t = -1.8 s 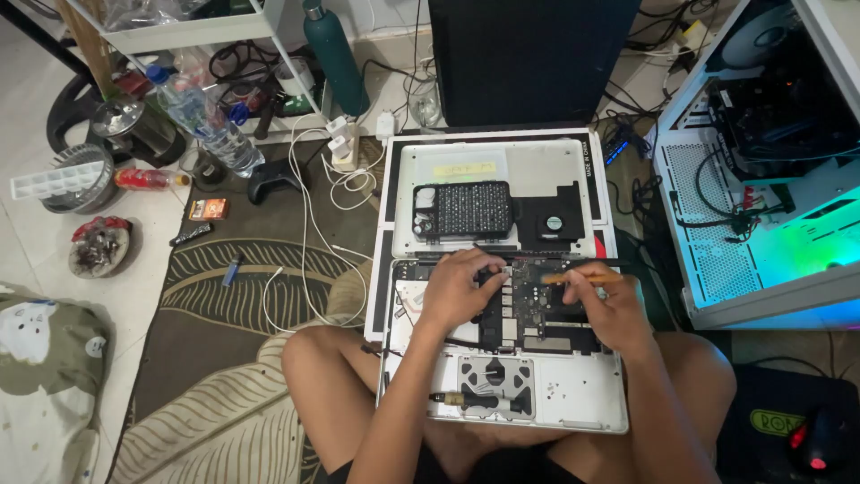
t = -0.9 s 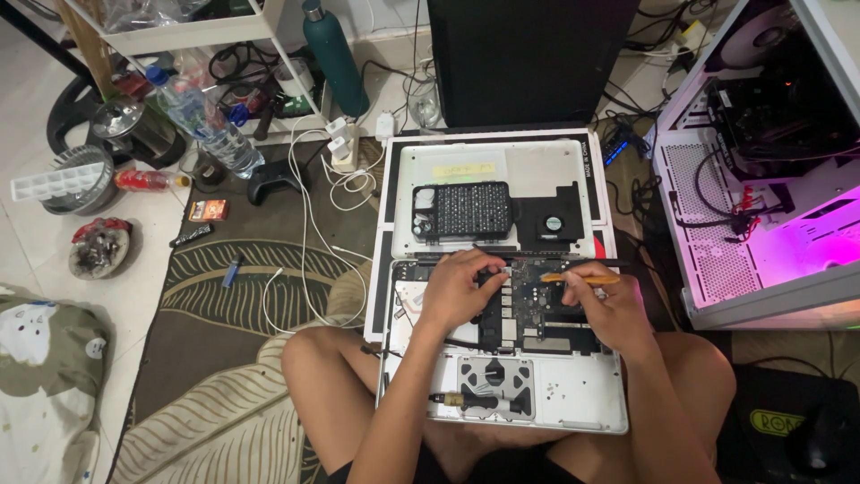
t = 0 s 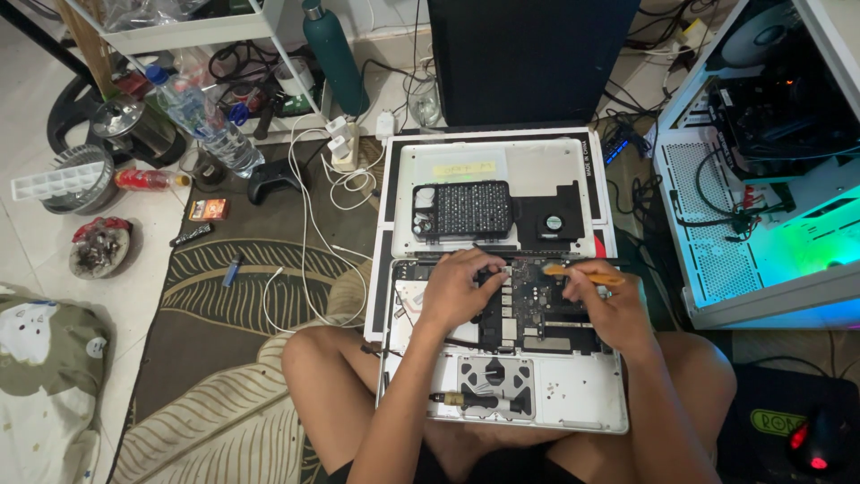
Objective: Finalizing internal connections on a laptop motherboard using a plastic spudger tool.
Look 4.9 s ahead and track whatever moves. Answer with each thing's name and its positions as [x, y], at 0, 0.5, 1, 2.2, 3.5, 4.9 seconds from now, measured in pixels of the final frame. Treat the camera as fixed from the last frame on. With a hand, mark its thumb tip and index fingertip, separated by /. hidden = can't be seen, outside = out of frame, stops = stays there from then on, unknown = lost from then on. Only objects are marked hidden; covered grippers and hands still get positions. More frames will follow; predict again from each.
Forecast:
small orange brush-like tool: [582, 276] [571, 282] [564, 287] stops
right hand: [571, 275]/[564, 283] [557, 282]/[552, 296] [554, 288]/[550, 300] [553, 287]/[548, 299] [555, 287]/[549, 297] [558, 287]/[562, 320]

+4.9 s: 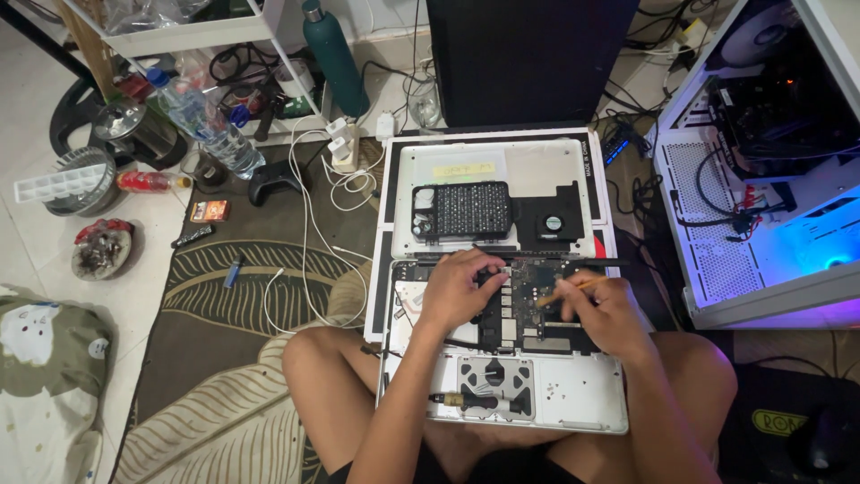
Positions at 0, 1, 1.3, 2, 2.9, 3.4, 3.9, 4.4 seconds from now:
small orange brush-like tool: [567, 290] [554, 298] [554, 294] [554, 294] [547, 290] stops
right hand: [558, 287]/[563, 320] [547, 297]/[544, 314] [544, 293]/[538, 305] [544, 294]/[538, 307] [539, 293]/[530, 298] [539, 292]/[527, 288] [541, 288]/[530, 294] [538, 291]/[530, 296]

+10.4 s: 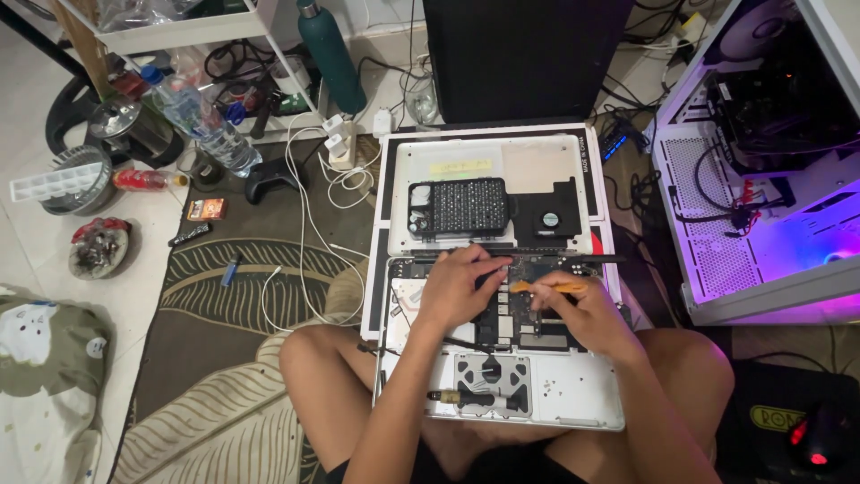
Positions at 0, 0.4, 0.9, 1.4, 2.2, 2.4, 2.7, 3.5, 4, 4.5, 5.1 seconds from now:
small orange brush-like tool: [548, 286] [547, 298] [546, 295] [547, 291] [547, 285] [546, 277] [546, 271] [545, 276] [546, 276] [554, 278] [566, 270]
right hand: [536, 290]/[531, 306] [538, 292]/[537, 320] [536, 293]/[535, 319] [537, 293]/[532, 309] [540, 289]/[531, 282] [542, 290]/[536, 276] [548, 283]/[535, 271] [552, 285]/[535, 276] [557, 279]/[539, 278] [562, 276]/[546, 278] [572, 271]/[555, 271]

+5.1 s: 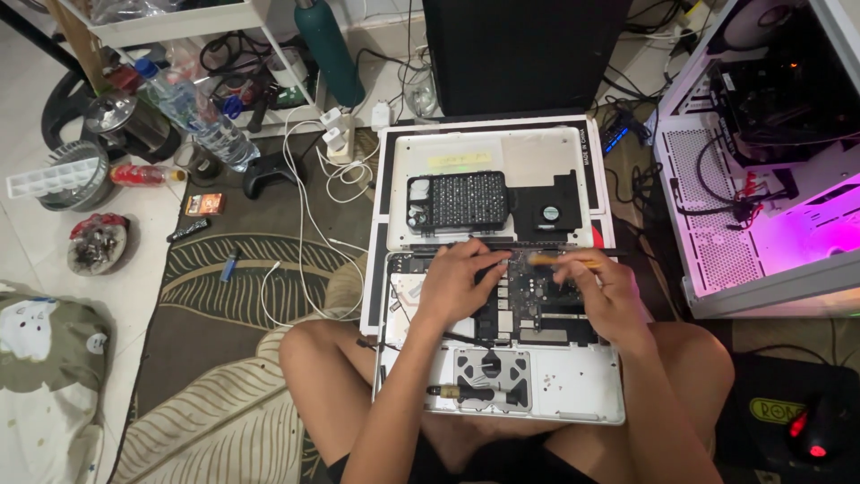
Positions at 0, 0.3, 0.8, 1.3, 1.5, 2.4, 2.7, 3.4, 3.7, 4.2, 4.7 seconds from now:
small orange brush-like tool: [566, 262] [566, 273] [562, 274] [553, 280] [550, 280] [542, 288] [543, 285] [544, 293] stops
right hand: [572, 263]/[554, 263] [578, 264]/[561, 273] [570, 266]/[553, 274] [560, 274]/[547, 282] [559, 275]/[546, 287] [549, 285]/[535, 296] stops

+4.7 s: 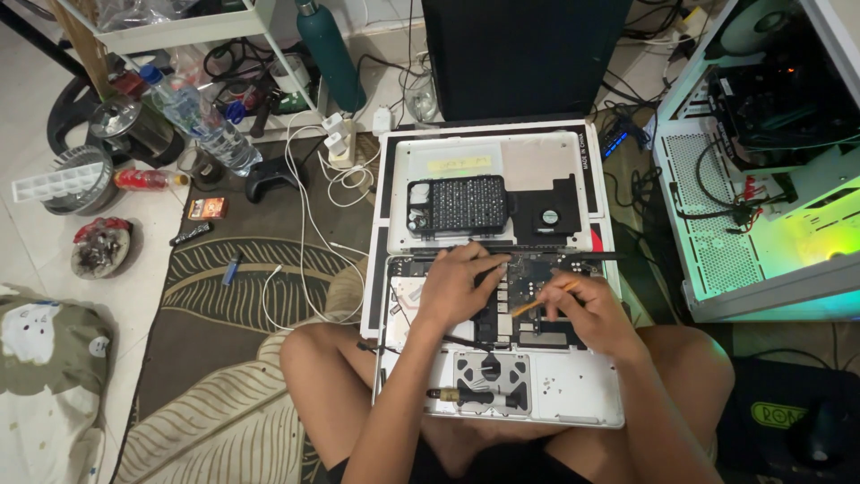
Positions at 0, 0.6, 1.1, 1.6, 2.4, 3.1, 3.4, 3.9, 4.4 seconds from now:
small orange brush-like tool: [544, 298] [544, 287] [546, 299] [551, 291] [547, 272] [556, 274] [568, 271] [581, 270] [584, 269]
right hand: [550, 291]/[540, 304] [551, 286]/[541, 298] [553, 288]/[547, 307] [559, 283]/[550, 298] [550, 278]/[539, 274] [557, 275]/[549, 276] [568, 270]/[561, 274] [576, 269]/[570, 274] [579, 268]/[575, 275]

